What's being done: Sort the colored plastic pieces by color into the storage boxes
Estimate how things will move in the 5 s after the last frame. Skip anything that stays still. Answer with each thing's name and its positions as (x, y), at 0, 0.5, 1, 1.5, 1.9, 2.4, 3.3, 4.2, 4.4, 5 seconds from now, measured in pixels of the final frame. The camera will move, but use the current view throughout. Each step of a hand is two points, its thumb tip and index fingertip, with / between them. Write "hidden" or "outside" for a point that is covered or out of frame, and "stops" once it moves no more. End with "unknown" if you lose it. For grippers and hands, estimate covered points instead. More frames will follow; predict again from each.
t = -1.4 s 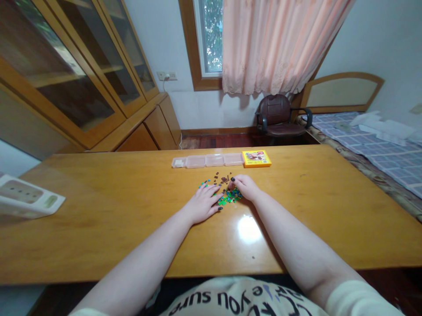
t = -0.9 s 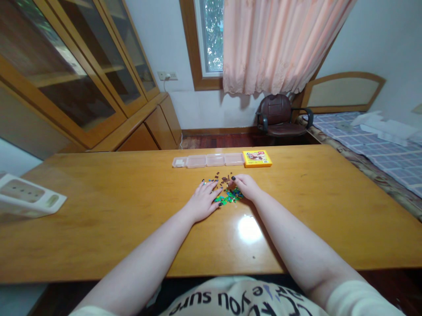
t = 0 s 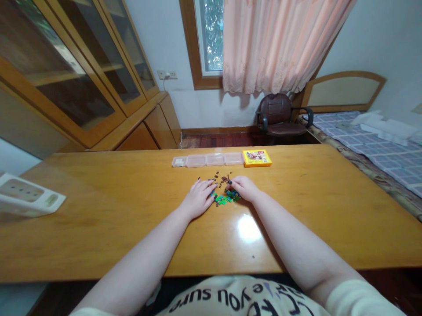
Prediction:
left hand: (214, 197)/(218, 187) (213, 201)/(221, 199) (212, 202)/(220, 200) (211, 202)/(219, 200) (211, 199)/(220, 195) (210, 198)/(217, 192) (209, 203)/(218, 202) (214, 202)/(220, 193) (213, 200)/(218, 193) (215, 200)/(217, 197)
right hand: (230, 182)/(227, 189) (232, 180)/(230, 189) (233, 180)/(232, 191) (232, 179)/(230, 189) (233, 178)/(230, 188) (231, 179)/(229, 188) (225, 196)/(223, 201) (227, 185)/(228, 193) (228, 183)/(229, 191) (229, 181)/(228, 189)

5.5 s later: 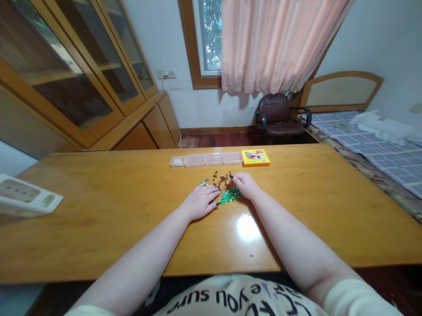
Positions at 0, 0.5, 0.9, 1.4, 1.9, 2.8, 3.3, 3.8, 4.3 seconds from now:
left hand: (217, 203)/(222, 194) (216, 191)/(219, 181) (220, 197)/(225, 196) (217, 200)/(223, 203) (216, 201)/(224, 204) (211, 197)/(218, 195) (217, 203)/(228, 201) stops

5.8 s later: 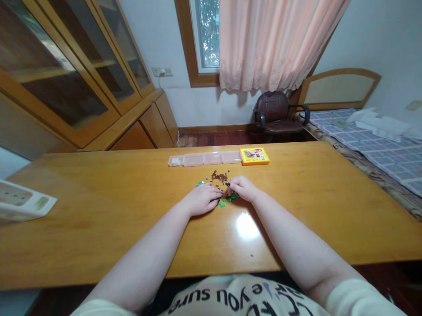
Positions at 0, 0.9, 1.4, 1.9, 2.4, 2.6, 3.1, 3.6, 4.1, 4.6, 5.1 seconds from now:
left hand: (218, 201)/(225, 199) (223, 205)/(227, 203) (220, 199)/(221, 199) (218, 195)/(220, 190) (218, 193)/(221, 188) (218, 193)/(221, 187) (230, 205)/(234, 193) (226, 206)/(232, 200) (224, 204)/(230, 198) (223, 204)/(230, 194) (222, 202)/(228, 192)
right hand: (227, 185)/(229, 196) (227, 182)/(232, 193) (224, 186)/(227, 194) (229, 177)/(229, 184) (223, 184)/(225, 189) (225, 180)/(226, 185) (238, 168)/(237, 177) (236, 180)/(235, 187) (235, 180)/(235, 187) (233, 182)/(234, 191) (229, 191)/(230, 198)

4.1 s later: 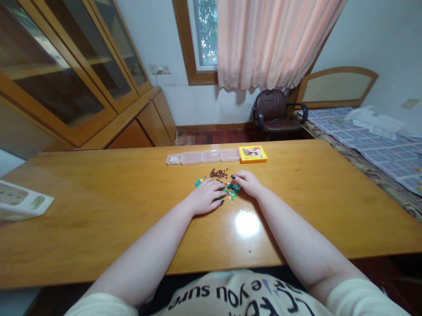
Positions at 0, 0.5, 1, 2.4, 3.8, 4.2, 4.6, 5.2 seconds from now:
right hand: (233, 178)/(233, 185) (231, 180)/(233, 189) (227, 189)/(228, 195) (234, 176)/(234, 185) (232, 180)/(232, 189) (232, 178)/(230, 184) (236, 173)/(236, 184) (235, 179)/(237, 191)

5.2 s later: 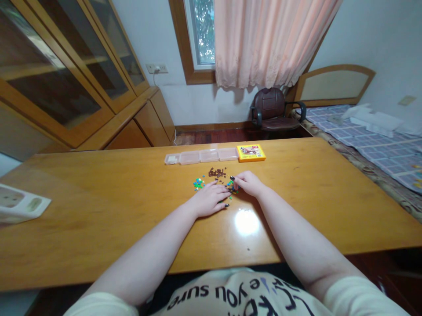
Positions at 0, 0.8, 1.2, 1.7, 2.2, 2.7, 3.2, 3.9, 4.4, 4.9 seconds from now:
pile of green and multicolored plastic pieces: (229, 190) (229, 190) (229, 190) (229, 190) (229, 190) (229, 190) (229, 190) (220, 194) stops
right hand: (233, 178)/(236, 190) (234, 176)/(236, 187) (233, 176)/(233, 187) (233, 177)/(234, 188) (231, 181)/(229, 190) (232, 179)/(232, 188) (230, 178)/(229, 184) (234, 171)/(231, 175) (230, 180)/(224, 177) (231, 188)/(226, 180)

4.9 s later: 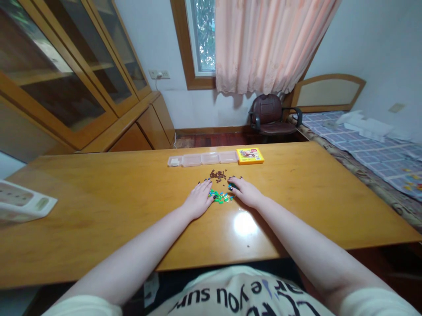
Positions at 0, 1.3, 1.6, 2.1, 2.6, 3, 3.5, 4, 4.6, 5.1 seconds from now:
pile of brown plastic pieces: (218, 176) (218, 176) (218, 176) (218, 176) (218, 176) (218, 176) (215, 177) (220, 178) (247, 178) (246, 176)
pile of green and multicolored plastic pieces: (222, 197) (224, 198) (222, 200) (221, 202) (228, 203) (220, 204) stops
left hand: (215, 196)/(214, 183) (225, 208)/(224, 191) (224, 207)/(224, 191) (219, 201)/(219, 184) (229, 210)/(229, 193) (201, 181)/(204, 176) (197, 178)/(203, 177) (201, 181)/(205, 180) (205, 183)/(209, 182) (205, 183)/(208, 182)
right hand: (231, 189)/(227, 181) (228, 199)/(225, 184) (226, 205)/(222, 188) (222, 196)/(222, 182) (234, 188)/(230, 179) (231, 183)/(231, 172) (209, 185)/(205, 172) (218, 182)/(212, 180) (248, 169)/(243, 166) (246, 166)/(240, 168)

